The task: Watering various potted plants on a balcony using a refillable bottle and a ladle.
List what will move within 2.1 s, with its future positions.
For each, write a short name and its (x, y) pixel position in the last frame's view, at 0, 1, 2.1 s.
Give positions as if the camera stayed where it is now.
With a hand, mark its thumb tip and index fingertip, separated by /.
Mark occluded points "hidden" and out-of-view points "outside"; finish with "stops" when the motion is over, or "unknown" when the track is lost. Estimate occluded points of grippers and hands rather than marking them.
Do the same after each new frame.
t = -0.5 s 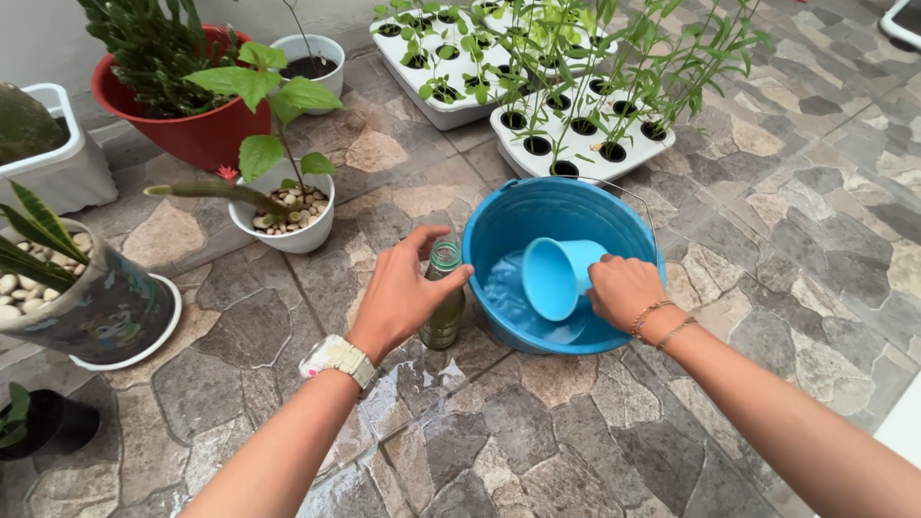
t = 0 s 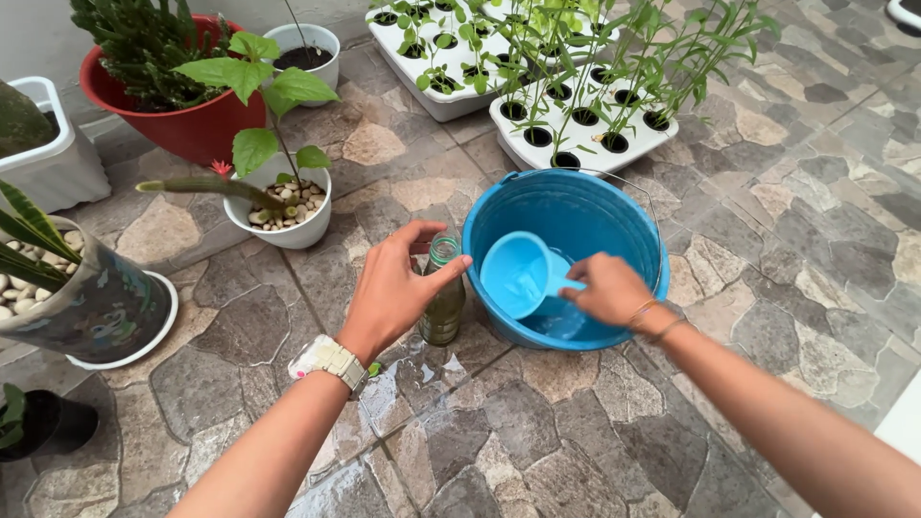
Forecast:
light blue plastic ladle: (524, 275) (501, 174) (492, 174)
left hand: (468, 262)/(443, 229) (433, 227)/(433, 221) (426, 229)/(427, 226)
right hand: (560, 296)/(568, 280) (564, 233)/(586, 208) (558, 237)/(579, 216)

